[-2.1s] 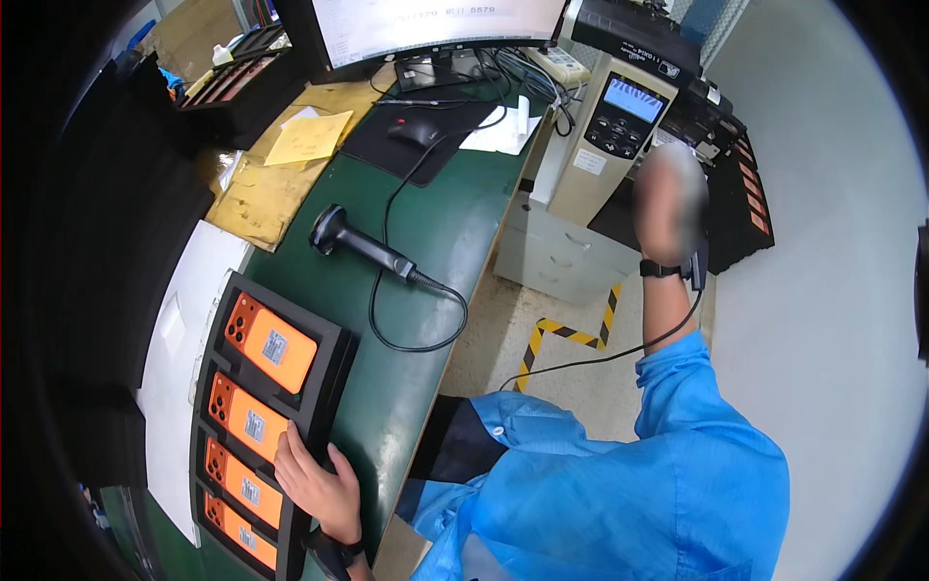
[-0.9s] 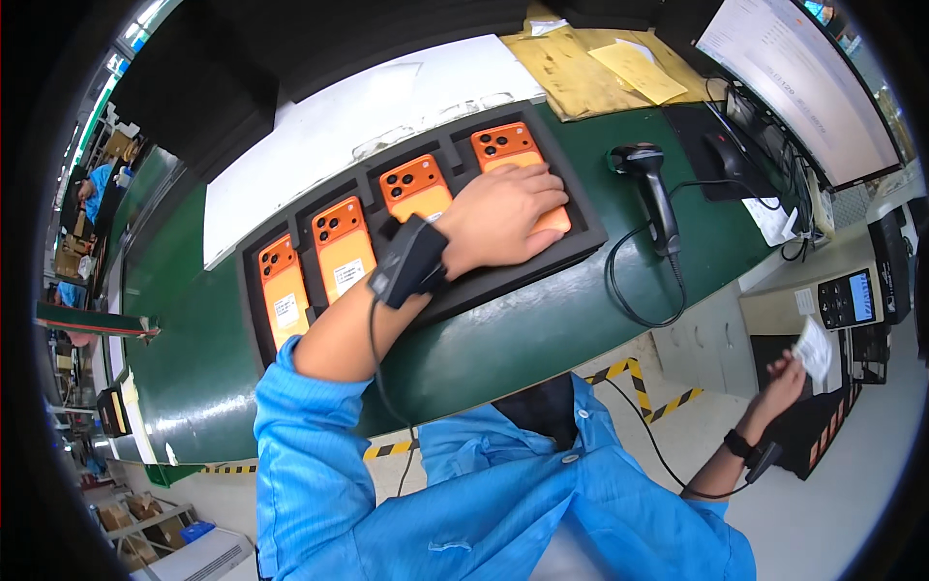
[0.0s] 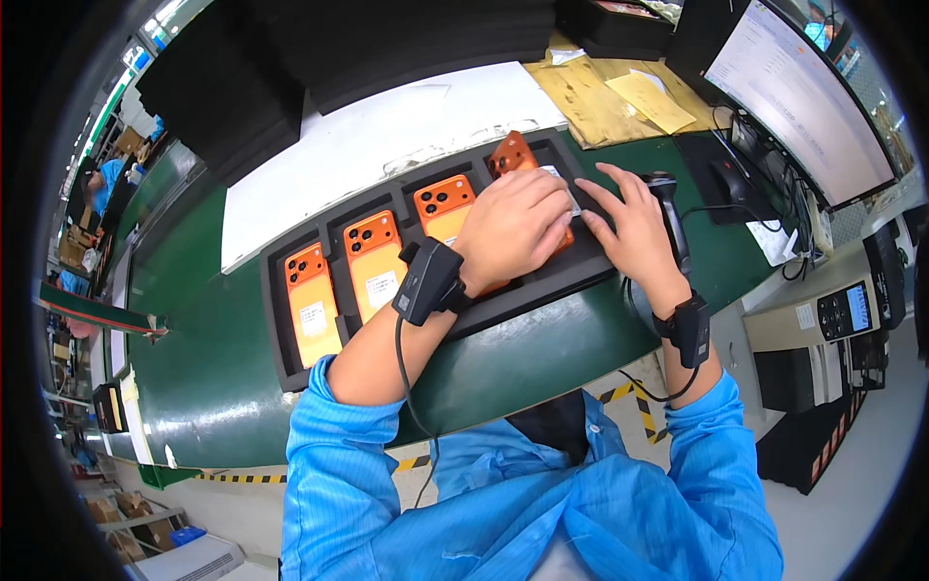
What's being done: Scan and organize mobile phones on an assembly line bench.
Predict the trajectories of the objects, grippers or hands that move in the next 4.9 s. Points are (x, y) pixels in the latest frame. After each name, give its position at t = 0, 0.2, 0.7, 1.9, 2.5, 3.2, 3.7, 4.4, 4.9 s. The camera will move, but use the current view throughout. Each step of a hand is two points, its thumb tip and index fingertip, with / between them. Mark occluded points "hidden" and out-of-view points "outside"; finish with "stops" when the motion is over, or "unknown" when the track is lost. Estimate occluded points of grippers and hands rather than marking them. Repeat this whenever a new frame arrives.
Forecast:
black handheld barcode scanner: (668, 208) (668, 208) (617, 227) (655, 221) stops
orange smartphone: (525, 177) (539, 208) stops
left hand: (561, 219)/(564, 206) (519, 202)/(522, 185) (443, 198)/(451, 187) (484, 238)/(489, 233) (487, 232)/(493, 227) (485, 230)/(490, 226) (470, 228)/(471, 227) (468, 230)/(471, 227) (476, 236)/(478, 229)
right hand: (593, 216)/(595, 174) (649, 197)/(667, 162) (638, 204)/(579, 213) (683, 233)/(665, 236) (696, 236)/(680, 242) (789, 324)/(779, 317) (836, 360)/(831, 351) (829, 345)/(824, 340) (808, 366)/(802, 366)

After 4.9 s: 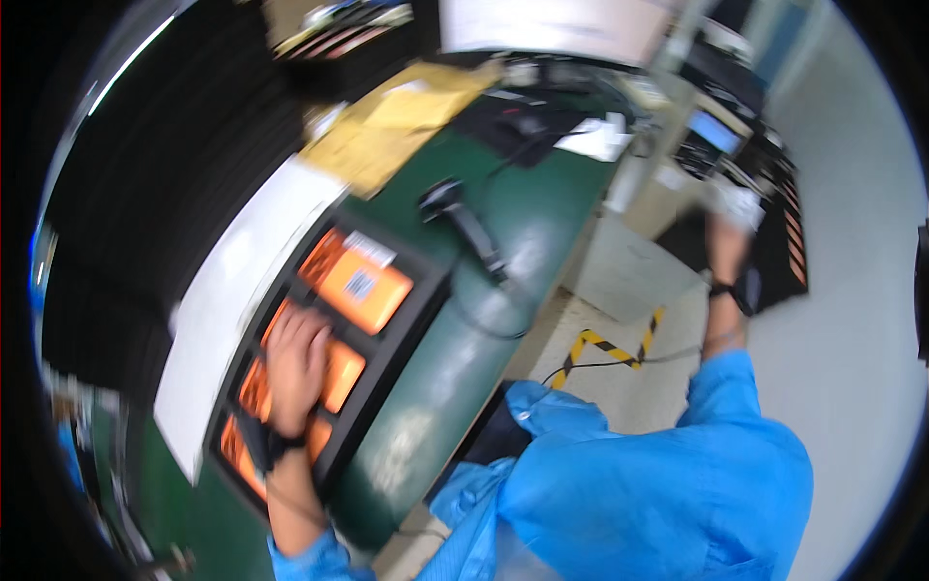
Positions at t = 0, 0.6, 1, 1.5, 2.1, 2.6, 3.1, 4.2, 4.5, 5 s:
black handheld barcode scanner: (462, 222) (462, 222) (462, 222) (487, 190) (321, 407) (489, 194) (488, 199) (481, 198) stops
orange smartphone: (319, 359) (293, 355) (318, 347) stops
white printed label: (737, 205) (306, 311) (313, 301) stops
left hand: (329, 330)/(329, 323) (288, 351)/(293, 349) (332, 359)/(328, 334) (236, 368)/(228, 368) (248, 360)/(234, 371) (248, 382)/(241, 379) (309, 401)/(302, 392) (308, 405)/(305, 398) stops
right hand: (720, 216)/(715, 220) (330, 302)/(348, 304) (412, 207)/(421, 185) (485, 174)/(457, 198) (319, 376)/(315, 412) (491, 201)/(492, 202) (506, 190)/(498, 193) (688, 193)/(678, 190) (727, 203)/(718, 199) (727, 183)/(717, 182)

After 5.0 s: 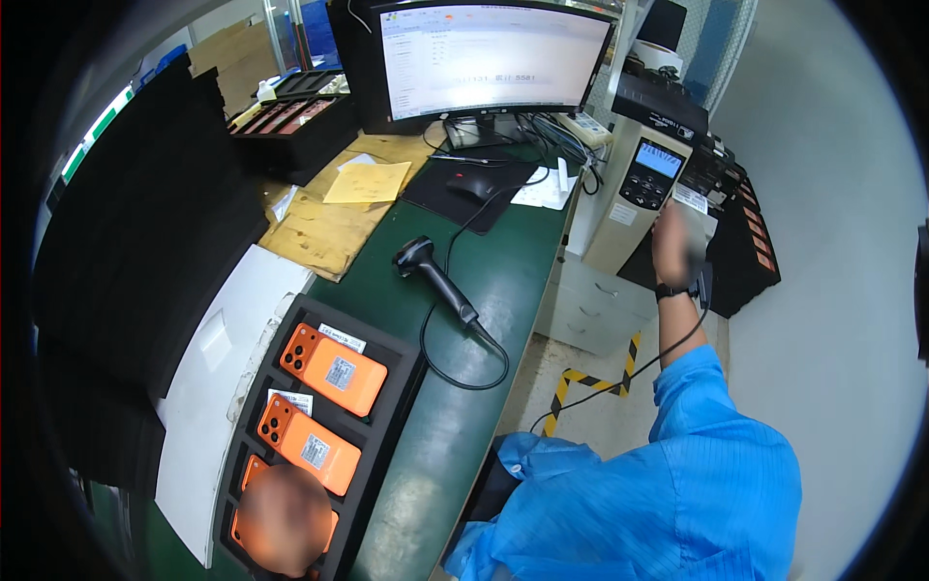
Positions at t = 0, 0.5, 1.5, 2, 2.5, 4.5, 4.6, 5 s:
black handheld barcode scanner: (436, 277) (436, 277) (436, 277) (436, 277) (431, 266) (467, 260) (469, 259) (475, 256)
orange smartphone: (283, 501) (283, 501) (275, 500) (305, 475) stops
white printed label: (691, 199) (694, 207) (275, 458) (282, 428) stops
left hand: (305, 500)/(301, 496) (305, 501)/(300, 496) (290, 530)/(282, 522) (272, 547)/(253, 529) (228, 535)/(220, 520) (275, 505)/(271, 498) (295, 505)/(293, 501) (311, 518)/(301, 517)
right hand: (671, 202)/(661, 203) (676, 207)/(667, 210) (297, 464)/(319, 464) (402, 264)/(402, 239) (440, 247)/(431, 261) (477, 233)/(473, 250) (478, 234)/(476, 251) (494, 224)/(490, 240)

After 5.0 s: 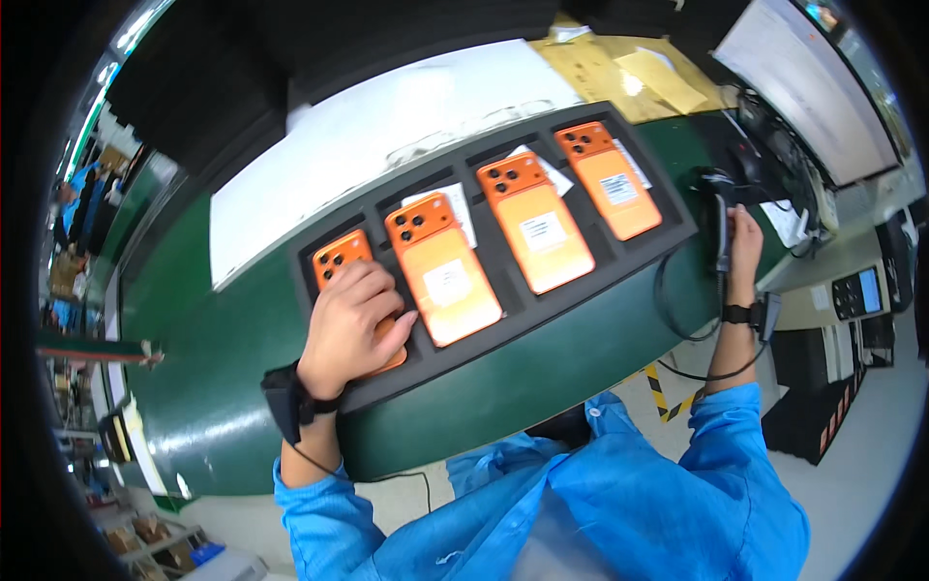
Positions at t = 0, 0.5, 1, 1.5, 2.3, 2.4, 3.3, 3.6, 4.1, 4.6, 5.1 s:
black foam phone tray: (491, 247) (491, 247) (491, 247) (491, 247) (491, 247) (491, 247) (491, 247) (491, 247) (493, 243) (423, 128) (412, 116)
orange smartphone: (359, 299) (341, 307) (338, 311) (331, 309) (324, 307) (323, 307) (343, 296) (357, 276) (308, 167) stops
white printed label: hidden hidden hidden hidden (849, 334) (846, 335) (516, 209) (383, 235) (328, 139) stops
left hand: (399, 322)/(390, 313) (387, 317)/(370, 317) (378, 304)/(363, 311) (370, 305)/(360, 309) (369, 297)/(355, 309) (369, 298)/(355, 311) (333, 297)/(330, 314) (341, 307)/(340, 312) (354, 380)/(306, 339) (268, 242)/(251, 198) (416, 237)/(415, 200)
right hand: (734, 204)/(720, 212) (724, 205)/(707, 214) (721, 206)/(704, 215) (782, 272)/(767, 264) (839, 318)/(834, 313) (835, 319)/(829, 314) (534, 257)/(536, 271) (376, 254)/(413, 269) (669, 208)/(676, 204) (605, 97)/(608, 103) (718, 181)/(739, 163)

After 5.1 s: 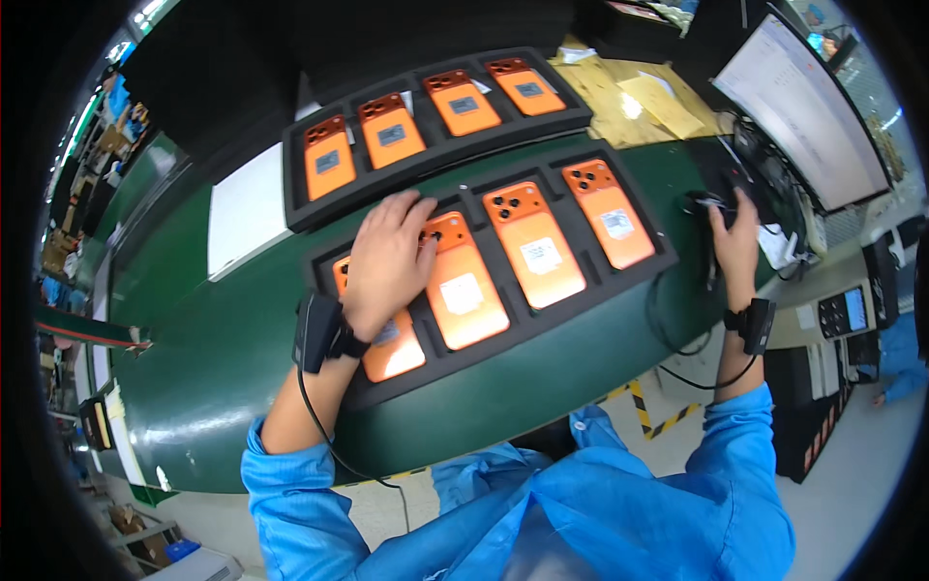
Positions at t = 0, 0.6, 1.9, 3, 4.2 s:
black handheld barcode scanner: (711, 225) (676, 270) (702, 235) stops
left hand: (426, 239)/(429, 203) (479, 212)/(466, 179) (632, 270)/(638, 253) (633, 267)/(636, 249) (623, 265)/(631, 248)
right hand: (718, 206)/(739, 190) (678, 246)/(653, 268) (735, 242)/(723, 238) (743, 252)/(731, 248) (821, 347)/(815, 344)

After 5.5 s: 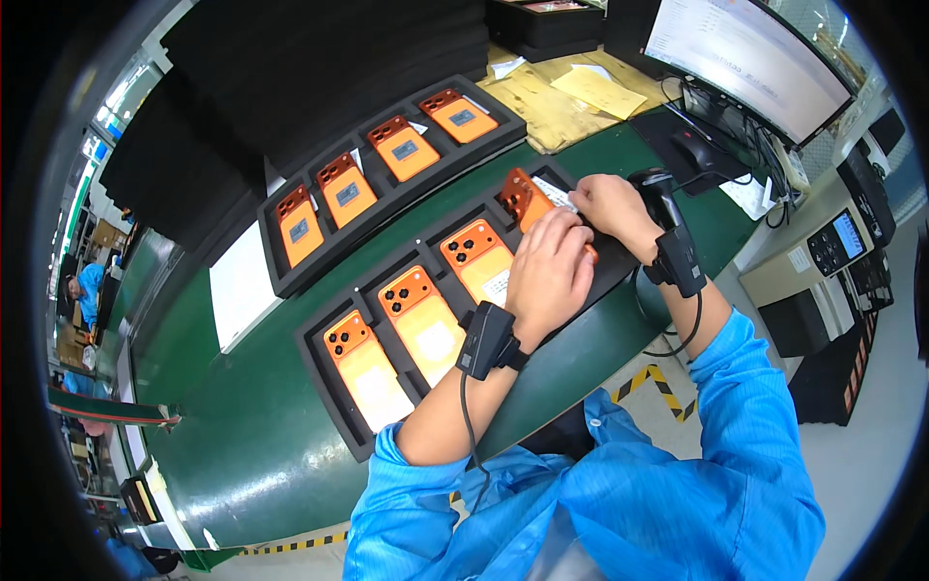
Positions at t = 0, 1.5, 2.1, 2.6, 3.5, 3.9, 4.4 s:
black handheld barcode scanner: (662, 200) (571, 291) (652, 215) stops
orange smartphone: (537, 211) (555, 233) stops
white printed label: (555, 195) hidden (572, 207) stops
left hand: (586, 256)/(586, 238) (479, 248)/(484, 231) (514, 280)/(519, 265) (521, 286)/(522, 274) stops
right hand: (575, 198)/(585, 204) (595, 272)/(543, 301) (661, 201)/(642, 211) (673, 199)/(665, 216) stops

